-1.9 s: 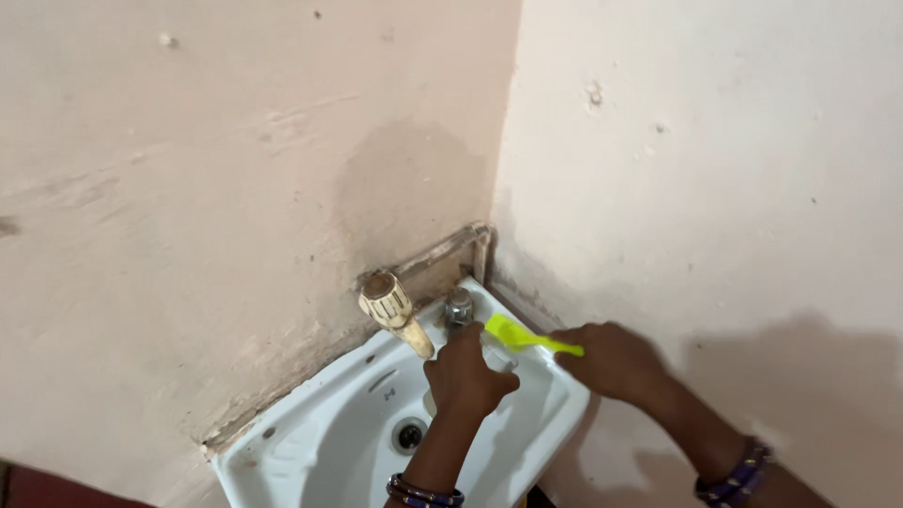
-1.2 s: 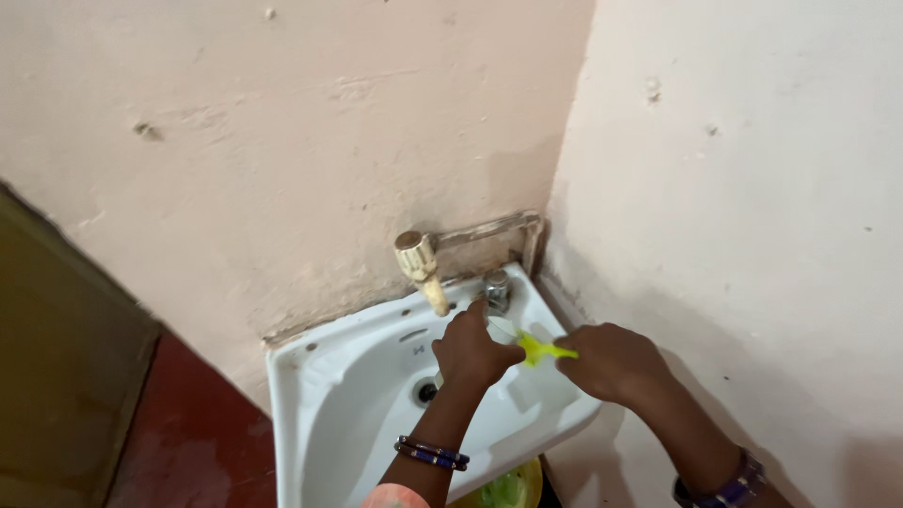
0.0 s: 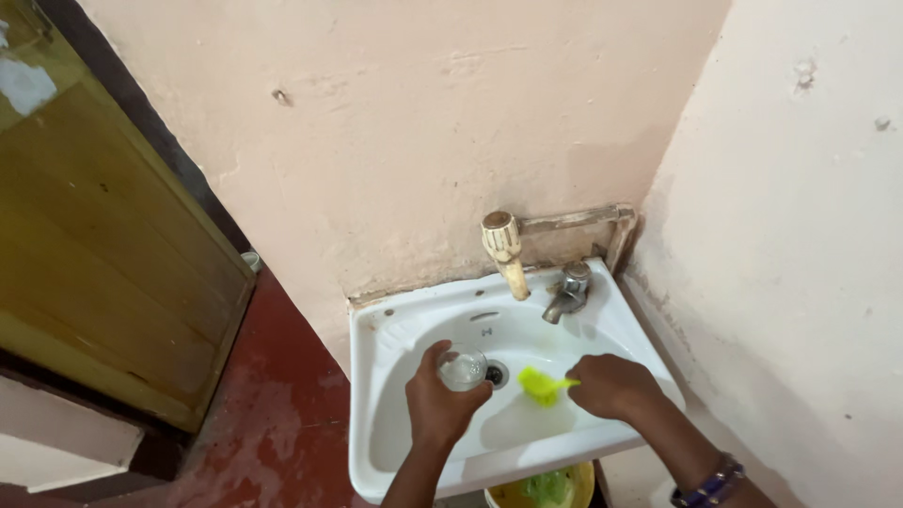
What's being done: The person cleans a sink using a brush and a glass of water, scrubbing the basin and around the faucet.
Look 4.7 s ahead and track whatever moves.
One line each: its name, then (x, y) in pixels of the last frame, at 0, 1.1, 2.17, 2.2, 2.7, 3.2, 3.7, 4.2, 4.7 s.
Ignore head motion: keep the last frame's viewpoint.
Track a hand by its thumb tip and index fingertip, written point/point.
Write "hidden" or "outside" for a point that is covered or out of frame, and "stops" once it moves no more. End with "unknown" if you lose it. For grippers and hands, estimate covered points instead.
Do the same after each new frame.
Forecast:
neon yellow-green scrub brush: (552, 384) (483, 330) (523, 381) (516, 385) (507, 379) (491, 390) (508, 388) (482, 400) (473, 382)
clear drinking glass: (463, 370) (353, 339) (436, 374) (437, 375) (445, 377) (443, 367) (442, 375) (442, 374) (435, 376)
left hand: (489, 387)/(446, 343) (386, 349)/(345, 314) (463, 391)/(420, 354) (464, 390)/(420, 352) (471, 391)/(428, 353) (471, 385)/(427, 345) (467, 389)/(426, 348) (470, 388)/(428, 348) (462, 388)/(420, 351)
right hand: (576, 390)/(573, 382) (508, 353)/(501, 332) (565, 381)/(561, 368) (556, 381)/(551, 368) (541, 378)/(533, 366) (518, 377)/(511, 371) (542, 379)/(533, 372) (509, 399)/(499, 388) (491, 392)/(485, 380)

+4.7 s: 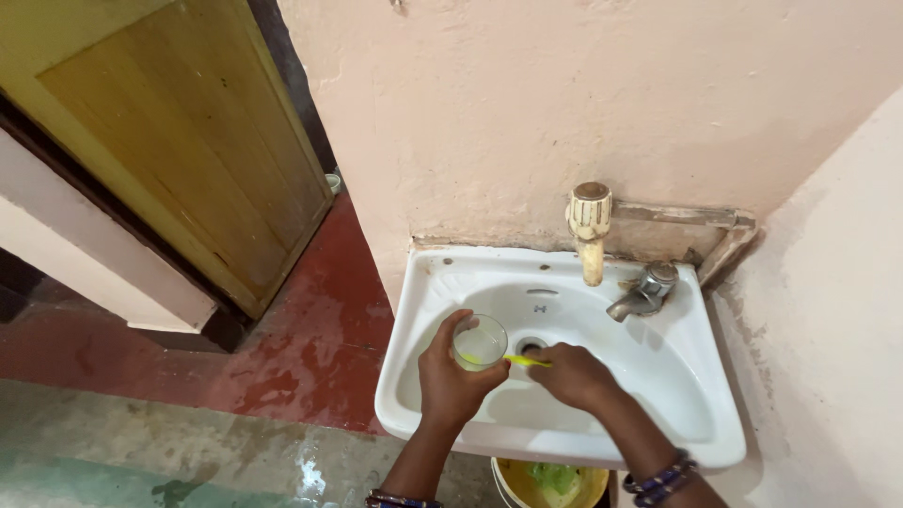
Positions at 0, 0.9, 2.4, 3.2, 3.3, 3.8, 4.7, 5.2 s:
neon yellow-green scrub brush: (515, 360) (537, 376) (573, 407) (538, 382) (539, 385) (547, 389) (526, 371) (552, 386)
clear drinking glass: (478, 343) (486, 351) (442, 251) (446, 244) (445, 243) (446, 254) (459, 263) (459, 263)
left hand: (504, 364)/(469, 313) (506, 372)/(470, 321) (473, 264)/(426, 237) (471, 266)/(422, 237) (471, 267)/(425, 238) (469, 275)/(422, 245) (477, 286)/(412, 256) (476, 383)/(466, 350)
right hand: (531, 376)/(528, 362) (569, 384)/(562, 372) (604, 427)/(594, 408) (569, 397)/(566, 384) (576, 398)/(571, 385) (576, 406)/(571, 392) (557, 391)/(553, 373) (585, 406)/(578, 389)

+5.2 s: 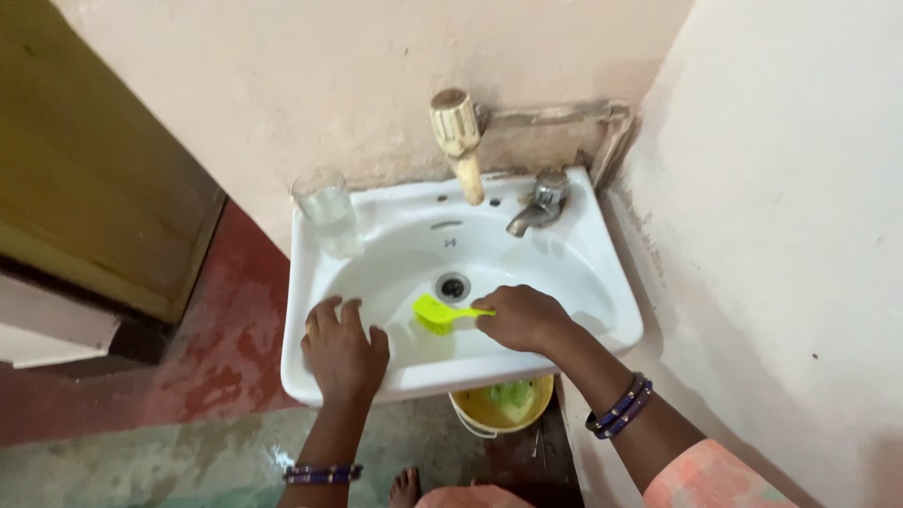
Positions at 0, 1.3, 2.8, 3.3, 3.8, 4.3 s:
neon yellow-green scrub brush: (451, 313) (435, 303) (430, 301) (428, 296) (449, 290) (452, 295)
left hand: (377, 328)/(360, 299) (363, 329)/(359, 325) (365, 329)/(361, 329) (368, 337)/(363, 338) (370, 345)/(367, 340) (371, 346)/(368, 344)
right hand: (483, 324)/(477, 310) (466, 314)/(457, 308) (458, 316)/(452, 306) (453, 314)/(452, 307) (470, 309)/(468, 301) (471, 321)/(469, 306)

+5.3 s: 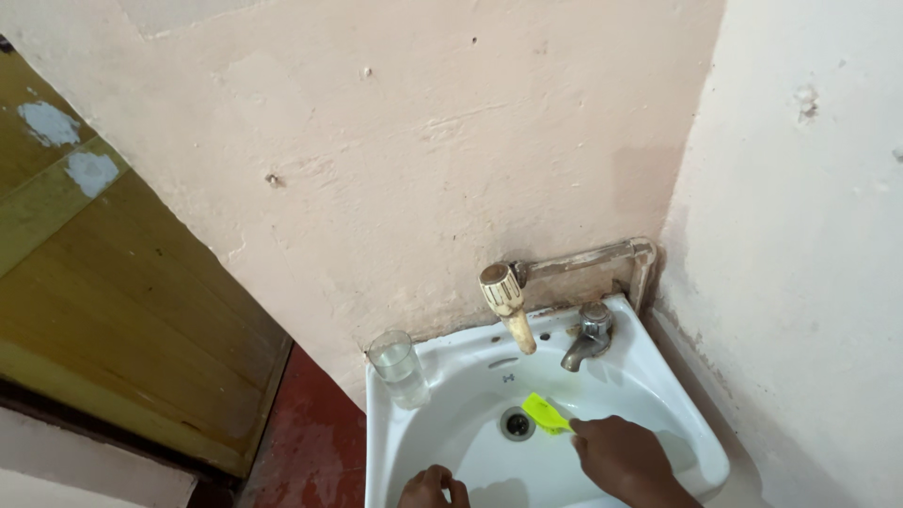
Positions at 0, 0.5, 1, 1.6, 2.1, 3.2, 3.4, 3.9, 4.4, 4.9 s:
neon yellow-green scrub brush: (555, 419) (543, 425) (546, 423) (556, 427) (550, 429) (553, 435) (542, 425) (544, 427) (543, 440) (529, 442)
right hand: (577, 443)/(575, 433) (572, 440)/(587, 448) (573, 439)/(585, 445) (586, 445)/(605, 455) (576, 448)/(597, 455) (582, 452)/(602, 459) (571, 441)/(590, 450) (570, 441)/(589, 448) (571, 454)/(594, 459) (555, 455)/(580, 459)

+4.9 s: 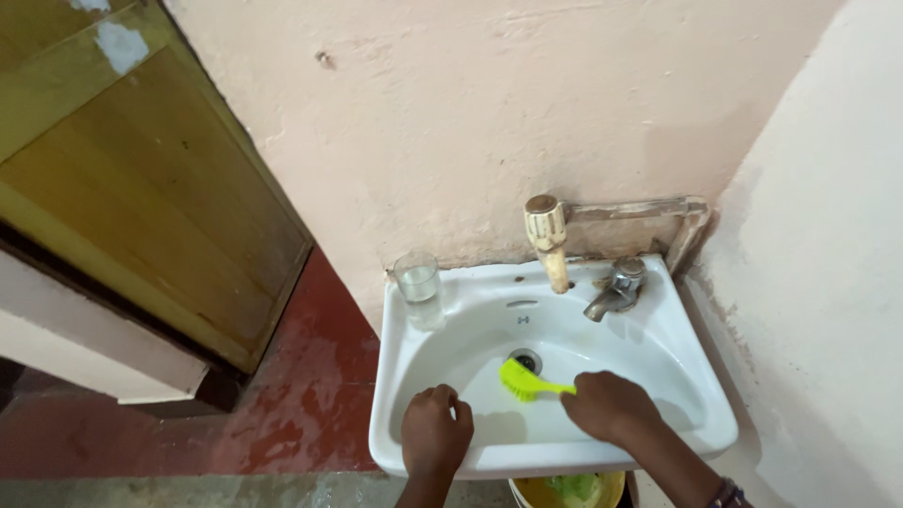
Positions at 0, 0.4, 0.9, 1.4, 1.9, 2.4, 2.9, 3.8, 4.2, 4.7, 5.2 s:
neon yellow-green scrub brush: (539, 384) (511, 391) (493, 400) (513, 373) (518, 362) (516, 368) (513, 386) (562, 342) (580, 343) (614, 352) (632, 370)
right hand: (566, 400)/(588, 407) (539, 404)/(561, 406) (523, 408)/(547, 414) (539, 388)/(559, 394) (539, 377)/(560, 382) (544, 379)/(562, 384) (541, 397)/(563, 401) (585, 383)/(602, 391) (602, 388)/(620, 386) (639, 401)/(656, 399) (660, 410)/(674, 402)

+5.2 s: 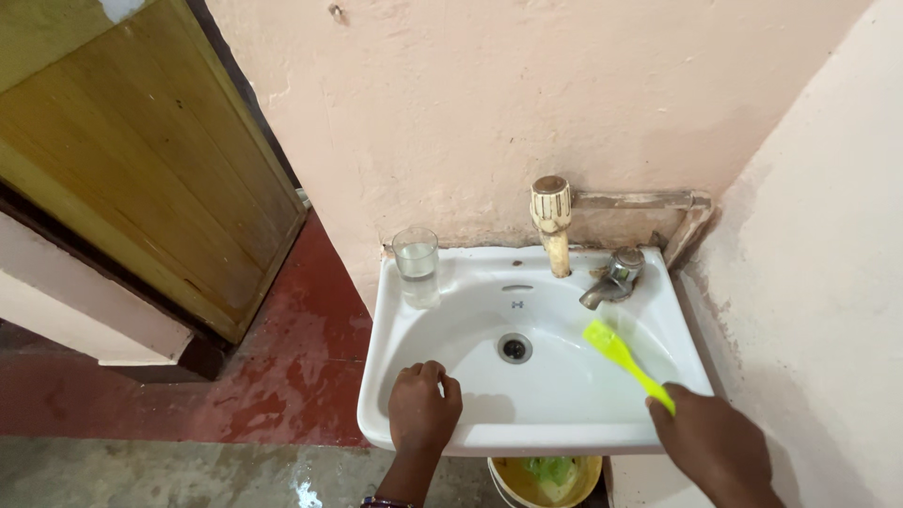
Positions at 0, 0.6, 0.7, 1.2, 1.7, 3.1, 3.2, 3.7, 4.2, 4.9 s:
neon yellow-green scrub brush: (628, 363) (631, 354) (634, 354) (634, 354) (642, 359) (553, 374) (572, 377) (564, 359) (568, 354) (574, 347)
right hand: (655, 403)/(668, 396) (657, 406)/(672, 407) (661, 404)/(673, 397) (660, 405)/(675, 403) (671, 410)/(685, 398) (588, 384)/(593, 376) (607, 384)/(611, 381) (591, 374)/(598, 372) (595, 374)/(601, 375) (601, 367)/(606, 365)

